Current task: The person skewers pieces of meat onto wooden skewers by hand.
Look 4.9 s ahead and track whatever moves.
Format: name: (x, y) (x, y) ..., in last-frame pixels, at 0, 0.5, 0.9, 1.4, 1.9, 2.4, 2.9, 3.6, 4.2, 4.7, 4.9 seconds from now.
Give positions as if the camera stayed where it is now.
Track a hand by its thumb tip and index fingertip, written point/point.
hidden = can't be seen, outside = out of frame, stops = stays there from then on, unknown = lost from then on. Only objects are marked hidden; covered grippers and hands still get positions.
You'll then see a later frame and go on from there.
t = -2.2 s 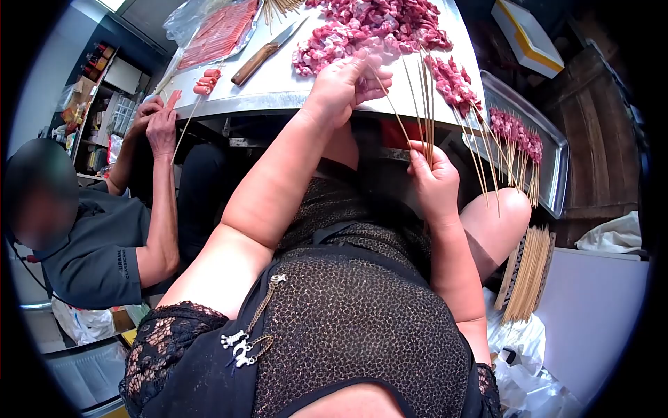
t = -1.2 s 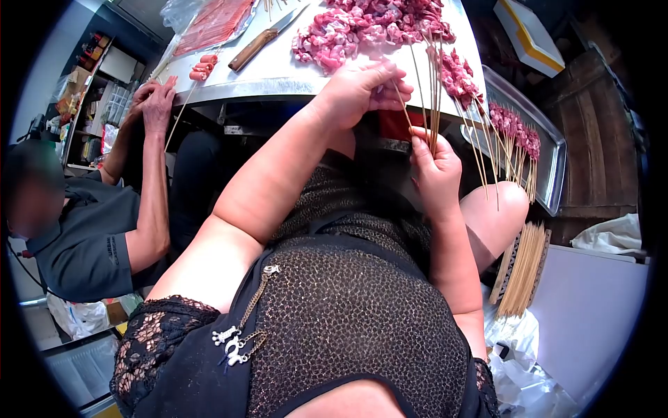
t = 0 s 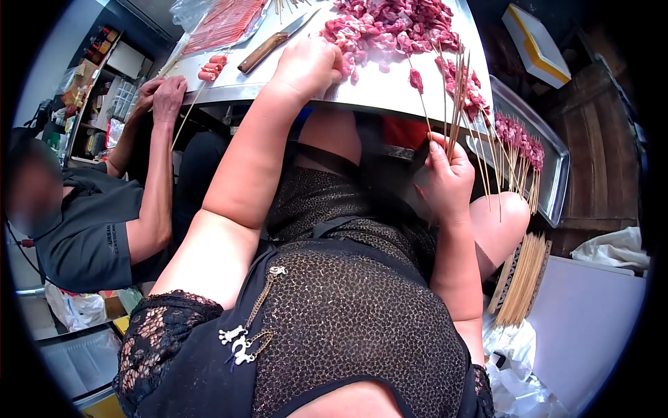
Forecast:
bundle of wooden skewers: (456, 117) (440, 117) (437, 117) (440, 116) (437, 117) (435, 117) (439, 113) (434, 120) (429, 123) stops
wooden skewer: (421, 94) (402, 99) (401, 99) (403, 98) (399, 98) (396, 97) (402, 96) (395, 103) (386, 106) stops
red meat chunk: (416, 80) (396, 84) (395, 83) (399, 81) (394, 83) (392, 82) (400, 86) (392, 93) (383, 100) (382, 97) (386, 95)
pale pink fatty meat chunk: hidden (363, 48) (381, 53) (394, 58) (379, 46) (388, 50) (386, 40) (377, 58) (355, 48) (369, 54) (375, 67)
left hand: (340, 71)/(335, 62) (369, 43)/(369, 32) (383, 52)/(384, 40) (403, 63)/(399, 42) (374, 46)/(374, 31) (393, 58)/(391, 40) (381, 40)/(380, 25) (376, 58)/(381, 56) (351, 44)/(355, 36) (366, 56)/(368, 44) (374, 65)/(381, 59)
right hand: (433, 145)/(430, 136) (420, 146)/(416, 138) (417, 146)/(414, 138) (417, 144)/(410, 136) (415, 146)/(410, 137) (410, 147)/(404, 139) (414, 140)/(408, 131) (409, 151)/(408, 139) (406, 152)/(404, 140) (401, 152)/(397, 143) (402, 151)/(399, 141)

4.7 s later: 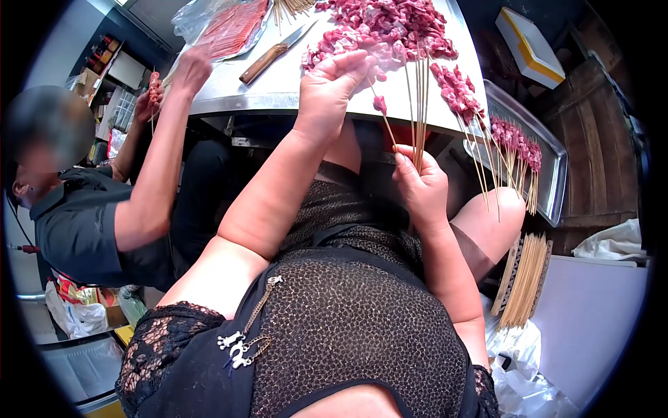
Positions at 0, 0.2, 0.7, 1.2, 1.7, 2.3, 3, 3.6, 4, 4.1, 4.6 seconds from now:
bundle of wooden skewers: (421, 127) (422, 127) (426, 126) (434, 126) (426, 128) (423, 130) (426, 128) (428, 132) (425, 125) (424, 122) (431, 113)
wooden skewer: (383, 113) (385, 111) (390, 111) (397, 108) (387, 112) (386, 113) (387, 112) (391, 120) (392, 116) (391, 112) (396, 100)
red meat chunk: (380, 104) (383, 103) (386, 101) (394, 100) (383, 104) (383, 106) (384, 104) (389, 113) (391, 103) (390, 100) (391, 82)
pale pink fatty meat chunk: (366, 64) (372, 76) (380, 79) (382, 60) (364, 60) (372, 76) (379, 77) (381, 99) (388, 94) (387, 91) (388, 71)
left hand: (363, 66)/(365, 53) (371, 74)/(378, 68) (377, 85)/(386, 80) (382, 78)/(389, 65) (359, 57)/(365, 54) (372, 72)/(381, 72) (369, 66)/(377, 58) (370, 78)/(387, 79) (380, 88)/(393, 86) (382, 89)/(393, 86) (377, 64)/(400, 67)
right hand: (399, 157)/(395, 149) (401, 156)/(397, 147) (402, 156)/(398, 147) (408, 155)/(405, 145) (403, 159)/(400, 149) (402, 158)/(398, 150) (403, 157)/(398, 148) (406, 162)/(403, 154) (402, 151)/(397, 144) (401, 149)/(396, 142) (407, 143)/(402, 133)

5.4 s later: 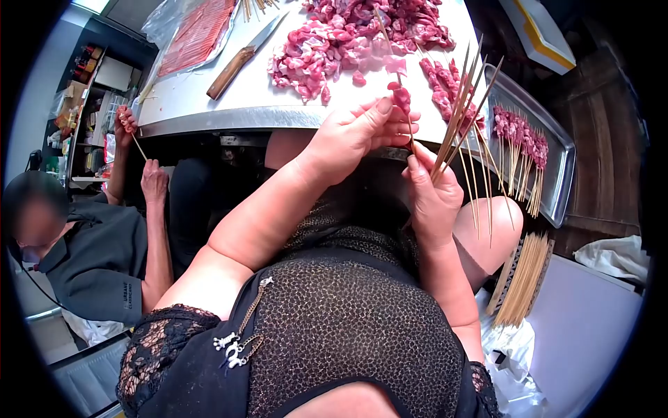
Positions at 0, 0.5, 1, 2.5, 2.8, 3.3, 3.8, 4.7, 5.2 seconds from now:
bundle of wooden skewers: (451, 134) (442, 135) (426, 135) (416, 128) (412, 128) (413, 130) (455, 129) (447, 134) (446, 135)
wooden skewer: (404, 110) (402, 115) (384, 119) (366, 109) (366, 110) (367, 114) (410, 96) (403, 100) (404, 102)
red meat chunk: (403, 102) (401, 106) (380, 113) (376, 130) (376, 131) (377, 134) (413, 113) (407, 118) (408, 120)
pale pink fatty meat chunk: (399, 90) (398, 94) (376, 101) (367, 111) (367, 113) (370, 116) (410, 92) (404, 98) (404, 100)
left hand: (385, 100)/(406, 98) (390, 105)/(405, 90) (368, 80)/(389, 79) (316, 40)/(336, 36) (320, 41)/(341, 40) (330, 58)/(349, 57) (358, 39)/(357, 34) (347, 44)/(349, 38) (351, 77)/(347, 65)
right hand: (412, 162)/(415, 145) (409, 166)/(413, 149) (397, 171)/(397, 156) (396, 177)/(391, 165) (400, 177)/(393, 166) (399, 179)/(392, 167) (420, 166)/(414, 152) stops

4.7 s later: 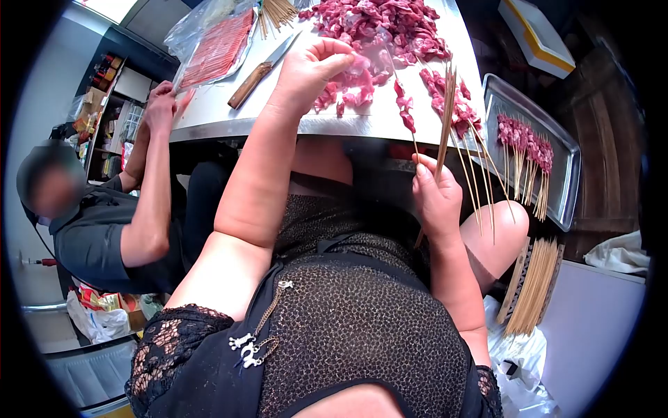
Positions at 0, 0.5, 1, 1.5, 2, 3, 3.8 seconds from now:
bundle of wooden skewers: (445, 134) (444, 135) (437, 135) (429, 135) (427, 135) (426, 137) (455, 138)
wooden skewer: (404, 106) (404, 108) (395, 112) (385, 116) (387, 116) (390, 118) (418, 103)
red meat chunk: (408, 121) (409, 123) (401, 127) (392, 130) (394, 130) (395, 132) (419, 119)
pale pink fatty meat chunk: (404, 103) (404, 105) (395, 109) (385, 113) (385, 111) (387, 113) (417, 97)
pink meat chunk: hidden hidden (346, 52) (355, 47) (361, 66) (370, 78) (413, 75)
left hand: (352, 57)/(354, 52) (357, 87)/(354, 77) (344, 52)/(344, 52) (346, 36)/(353, 33) (353, 55)/(360, 47) (356, 63)/(373, 63) (340, 68)/(335, 70)

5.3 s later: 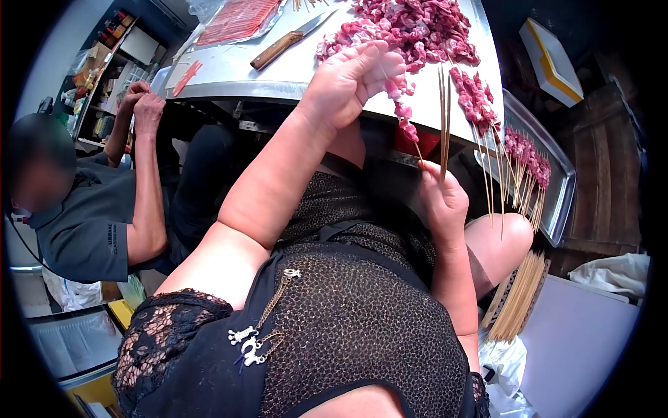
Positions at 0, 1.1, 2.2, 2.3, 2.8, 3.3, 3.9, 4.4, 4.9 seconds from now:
bundle of wooden skewers: (445, 138) hidden (493, 107) (503, 104) (463, 119) (460, 127) (472, 135) (469, 133) (457, 133)
wooden skewer: (403, 113) (405, 118) (483, 106) (486, 115) stops
wooden skewer: hidden hidden hidden hidden (444, 106) (440, 123) (448, 104) (441, 104) (428, 105)
red meat chunk: (410, 132) hidden (488, 122) hidden hidden hidden hidden hidden hidden
left hand: (371, 48)/(385, 49) (395, 80)/(404, 75) (395, 51)/(392, 48) (398, 71)/(393, 70) (394, 59)/(393, 56) (408, 43)/(415, 52) (412, 65)/(411, 63) (411, 36)/(419, 44) (414, 47)/(423, 55)

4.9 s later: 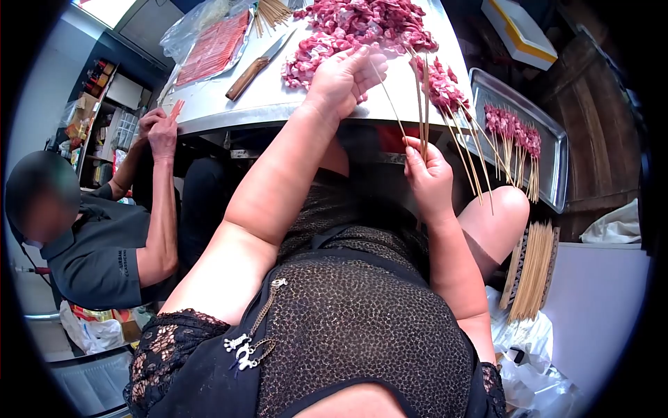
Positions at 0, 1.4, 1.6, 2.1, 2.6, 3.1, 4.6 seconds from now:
bundle of wooden skewers: (424, 119) (424, 126) (423, 125) (422, 121) (420, 120) (423, 117) (414, 101)
red meat chunk: (368, 56) (377, 63) (375, 63) (369, 58) (377, 58) (366, 60) (375, 78)
left hand: (363, 48)/(375, 53) (376, 62)/(388, 67) (376, 64)/(389, 68) (364, 57)/(378, 59) (372, 57)/(393, 62) (357, 49)/(374, 50) (375, 77)/(392, 79)
right hand: (409, 150)/(405, 139) (408, 155)/(398, 149) (407, 155)/(399, 147) (406, 152)/(400, 143) (401, 155)/(391, 146) (403, 149)/(401, 136) (392, 137)/(386, 127)

